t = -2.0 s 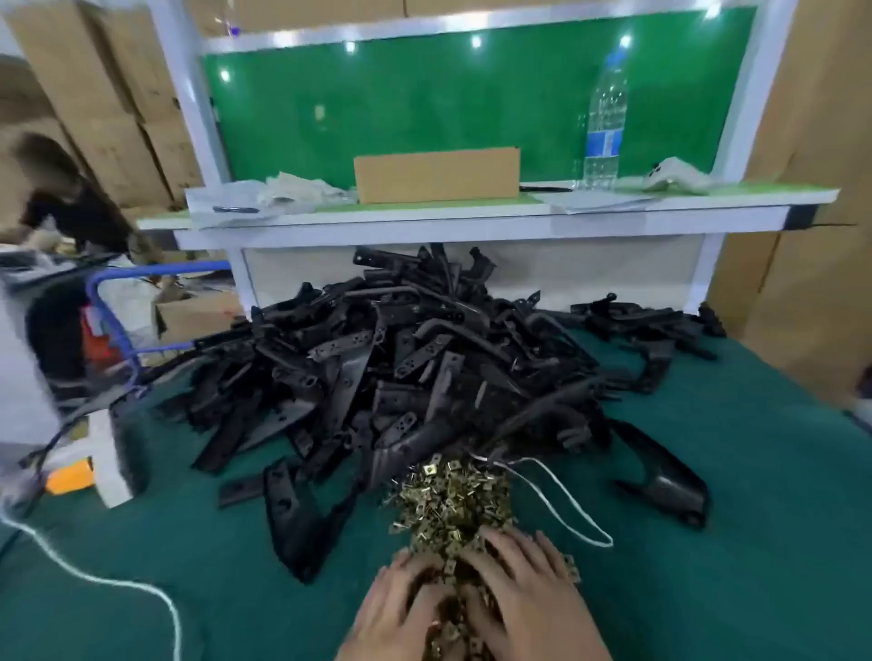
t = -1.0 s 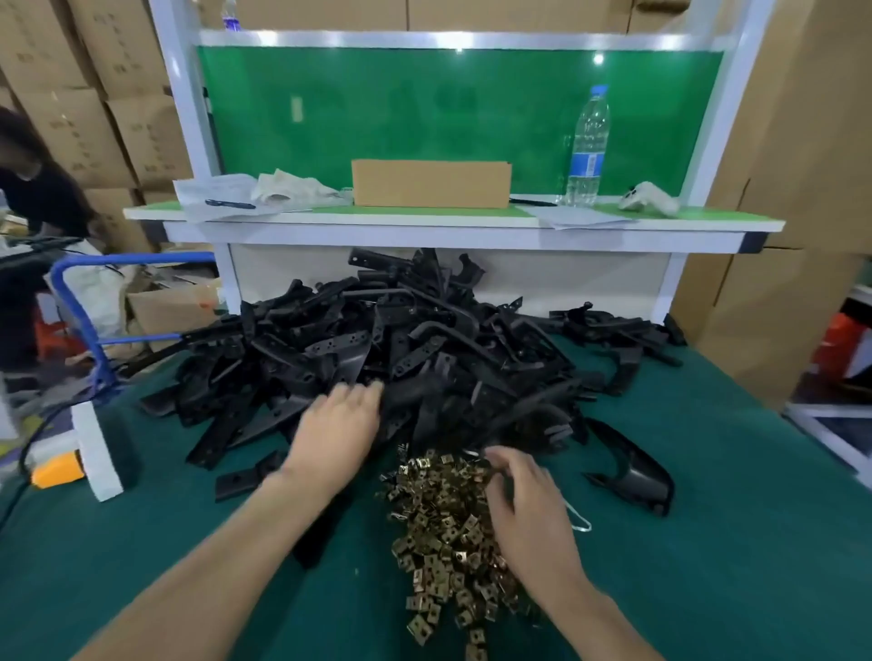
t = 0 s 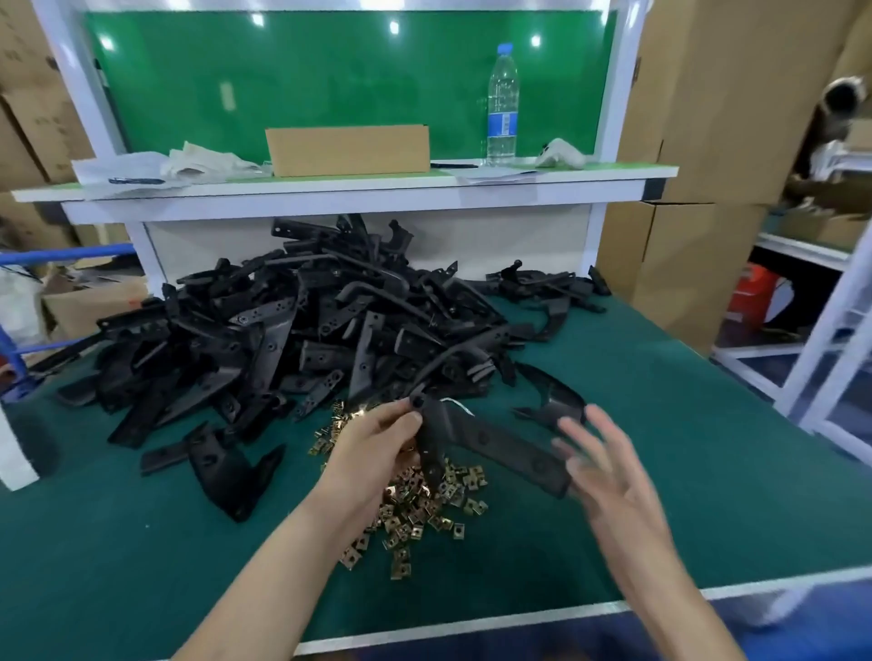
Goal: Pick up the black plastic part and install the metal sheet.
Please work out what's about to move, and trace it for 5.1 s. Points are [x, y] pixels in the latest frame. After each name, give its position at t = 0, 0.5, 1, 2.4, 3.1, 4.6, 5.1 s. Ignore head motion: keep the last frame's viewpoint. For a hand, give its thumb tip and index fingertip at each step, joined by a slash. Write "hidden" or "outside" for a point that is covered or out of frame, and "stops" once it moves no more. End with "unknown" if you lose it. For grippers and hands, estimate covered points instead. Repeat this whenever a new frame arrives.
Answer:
black plastic bracket: [474, 439] [537, 482] [491, 465] [461, 471] [456, 475] [459, 468] [459, 467]
small brass metal clip: hidden hidden hidden [403, 412] [418, 423] [431, 435] [436, 439]
left hand: [417, 416]/[426, 406] [459, 542]/[450, 479] [424, 471]/[422, 466] [395, 405]/[406, 409] [413, 413]/[432, 430] [423, 436]/[434, 426] [431, 438]/[430, 420]
right hand: [562, 456]/[581, 407] [486, 407]/[478, 429] [477, 405]/[465, 441] [428, 417]/[419, 409] [423, 421]/[419, 425] [450, 399]/[439, 427] [449, 399]/[443, 430]

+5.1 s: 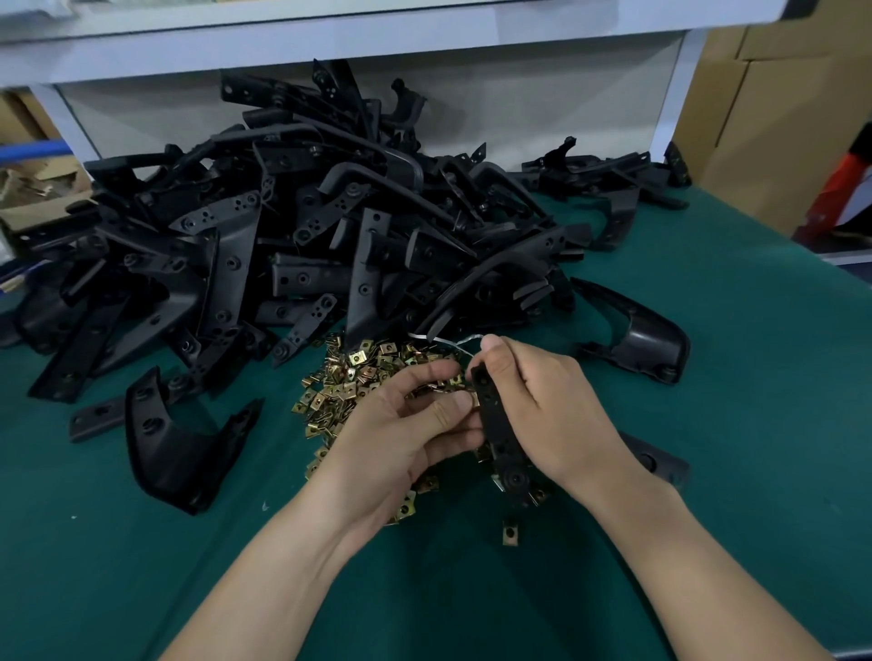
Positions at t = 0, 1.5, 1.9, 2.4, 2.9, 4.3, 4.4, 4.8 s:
small brass metal clip: [473, 399] [475, 394] [474, 397] [485, 399] [482, 397] [494, 387] stops
left hand: [467, 401]/[462, 368] [462, 389]/[481, 378] [466, 394]/[492, 393] [478, 399]/[500, 406] [470, 397]/[507, 400] [435, 408]/[427, 387] [437, 403]/[431, 389] [431, 399]/[422, 395]
right hand: [494, 338]/[482, 382] [509, 327]/[463, 365] [511, 328]/[462, 373] [505, 334]/[461, 376] [508, 331]/[463, 375] [515, 329]/[471, 367] stops

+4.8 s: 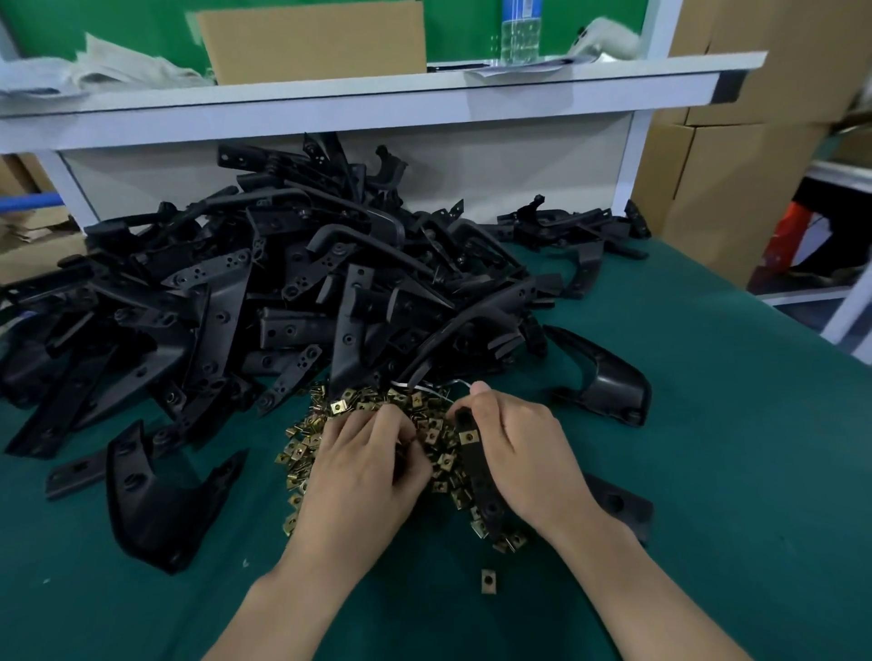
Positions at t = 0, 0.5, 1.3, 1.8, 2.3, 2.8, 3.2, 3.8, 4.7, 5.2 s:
black plastic bracket: [484, 474] [483, 476] [495, 460] [493, 461] [494, 461] [493, 462] [492, 463] [487, 465] [495, 451] [488, 457]
small brass metal clip: [469, 436] [468, 438] [481, 419] [479, 421] [479, 421] [478, 423] [476, 425] [474, 425] [483, 410] [478, 416]
left hand: [412, 448]/[403, 445] [400, 429]/[405, 395] [452, 466]/[476, 453] [450, 458]/[470, 448] [461, 467]/[472, 455] [467, 469]/[475, 459] [472, 477]/[476, 461] [471, 476]/[473, 465] [457, 456]/[485, 455] [464, 461]/[488, 474]
right hand: [483, 384]/[450, 414] [483, 384]/[448, 414] [505, 365]/[461, 409] [502, 369]/[459, 408] [501, 366]/[459, 409] [500, 368]/[459, 410] [499, 368]/[457, 406] [501, 376]/[454, 400] [522, 359]/[463, 386] [514, 366]/[456, 393]

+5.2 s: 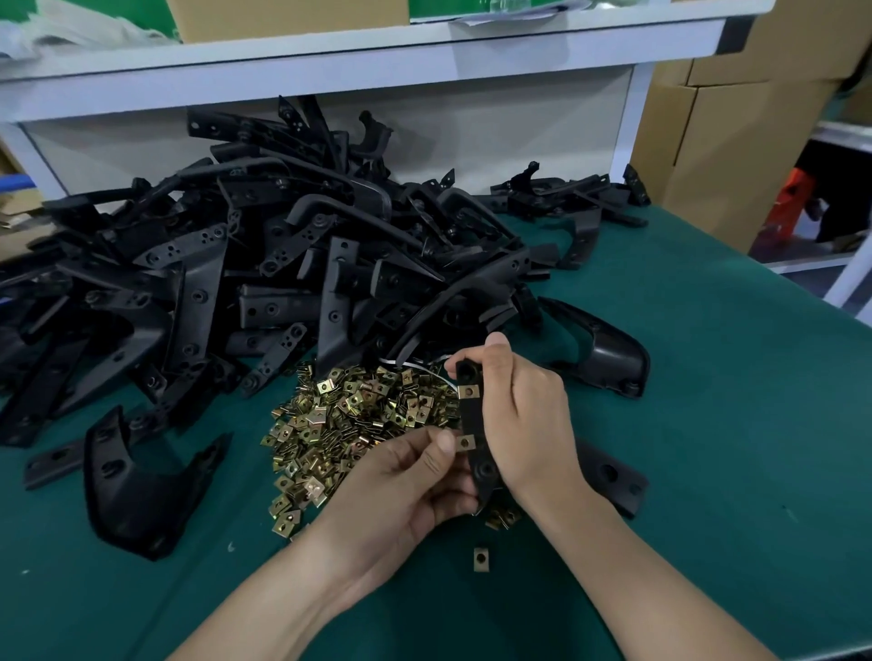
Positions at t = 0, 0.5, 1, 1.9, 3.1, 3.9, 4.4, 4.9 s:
black plastic bracket: [480, 433] [476, 438] [476, 435] [481, 426] [471, 459] [821, 450] hidden hidden
small brass metal clip: [469, 391] [464, 397] [462, 393] [468, 388] [451, 421] hidden hidden hidden
small brass metal clip: [465, 443] [472, 448] [471, 443] [478, 440] [468, 470] hidden hidden hidden
left hand: [454, 437]/[479, 450] [466, 445]/[475, 456] [465, 445]/[481, 456] [456, 424]/[491, 456] [437, 418]/[468, 439] [798, 435]/[852, 417] outside [547, 427]/[573, 388]
right hand: [505, 337]/[446, 368] [500, 341]/[442, 371] [501, 338]/[440, 367] [512, 331]/[454, 353] [478, 371]/[471, 418] outside/[817, 333] outside [580, 472]/[583, 401]

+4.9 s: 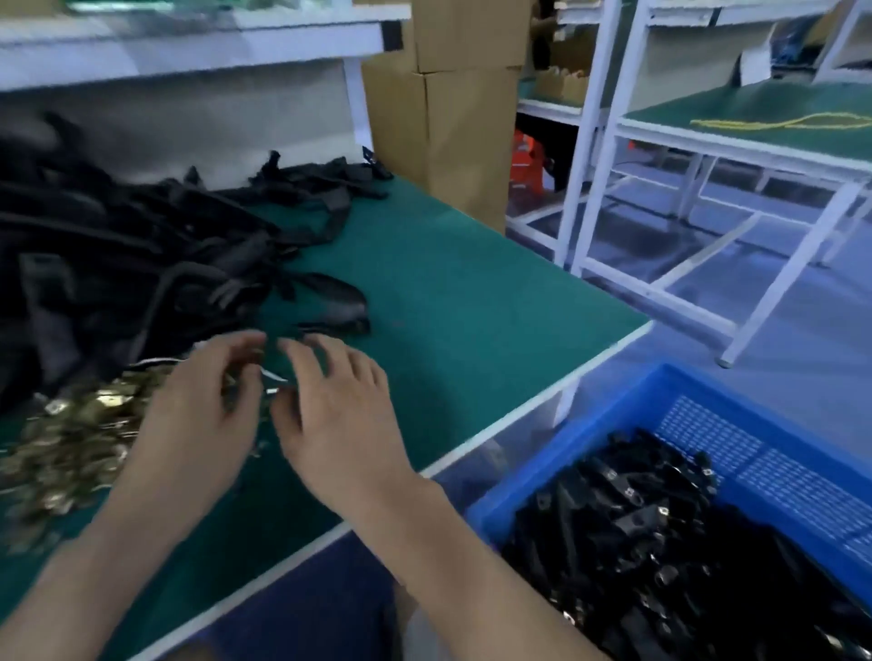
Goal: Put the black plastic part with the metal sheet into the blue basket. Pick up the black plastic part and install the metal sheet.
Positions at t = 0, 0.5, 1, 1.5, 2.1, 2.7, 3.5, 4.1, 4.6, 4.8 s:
black plastic bracket: [184, 284] [184, 284] [184, 284] [153, 293] [48, 270] [273, 345] [271, 347] [244, 347] [288, 331] [258, 338]
small brass metal clip: [242, 489] [242, 489] [242, 489] [242, 489] [242, 489] [242, 489] [242, 489] [242, 489] [236, 466] hidden
left hand: [249, 366]/[265, 331] [139, 413]/[109, 383] [140, 349]/[120, 331] outside outside [153, 389]/[141, 365] [190, 409]/[167, 362] [155, 388]/[153, 381] [261, 464]/[259, 411] [230, 406]/[229, 387]
right hand: [282, 390]/[287, 341] [162, 385]/[180, 364] [202, 335]/[175, 352] [191, 324]/[182, 288] [173, 294]/[145, 298] [230, 322]/[216, 321] [197, 300]/[199, 285] [165, 332]/[172, 314] [206, 287]/[216, 281] [191, 318]/[217, 317]

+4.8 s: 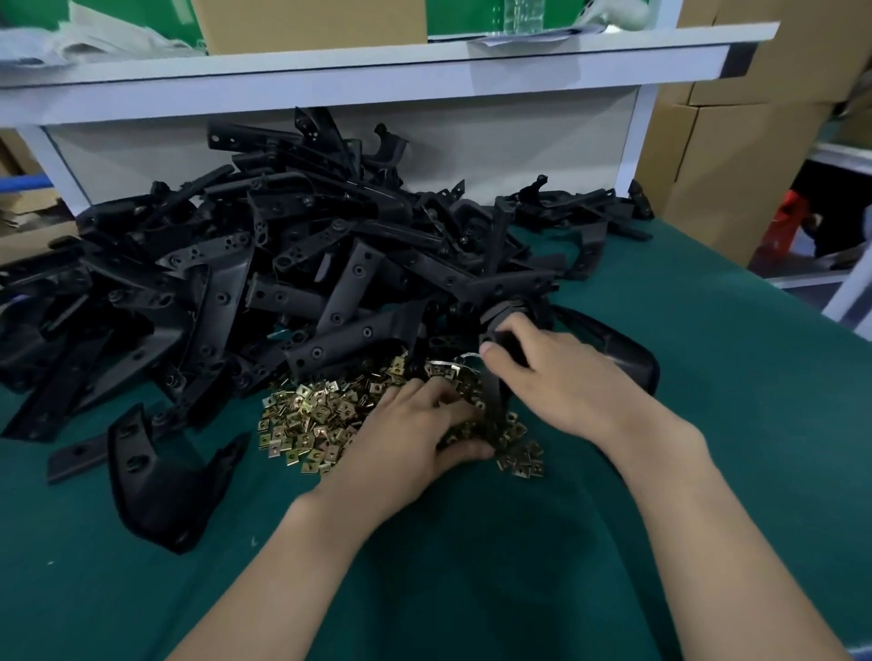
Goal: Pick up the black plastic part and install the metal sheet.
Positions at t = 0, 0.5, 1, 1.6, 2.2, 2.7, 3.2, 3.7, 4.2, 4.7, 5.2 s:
black plastic bracket: [507, 368] [481, 405] [483, 403] [481, 407] [481, 408] stops
small brass metal clip: hidden hidden [428, 366] [446, 373] [450, 384] [452, 382] [455, 385] [456, 382] [461, 379] stops
left hand: [494, 448]/[481, 418] [429, 394]/[437, 376] [415, 367]/[434, 354] [433, 378]/[451, 368] [442, 387]/[453, 369] [441, 383]/[459, 369] [444, 379]/[464, 387] [448, 376]/[468, 385] [449, 377]/[469, 382] [454, 384]/[481, 388] [451, 383]/[491, 397]
right hand: [482, 341]/[494, 342] [484, 340]/[468, 338] [483, 339]/[469, 386] [479, 341]/[458, 390] [481, 340]/[461, 396] [478, 340]/[458, 393] [479, 340]/[478, 402] [477, 348]/[451, 368] [480, 342]/[485, 387] [478, 345]/[463, 386] [478, 338]/[469, 388]

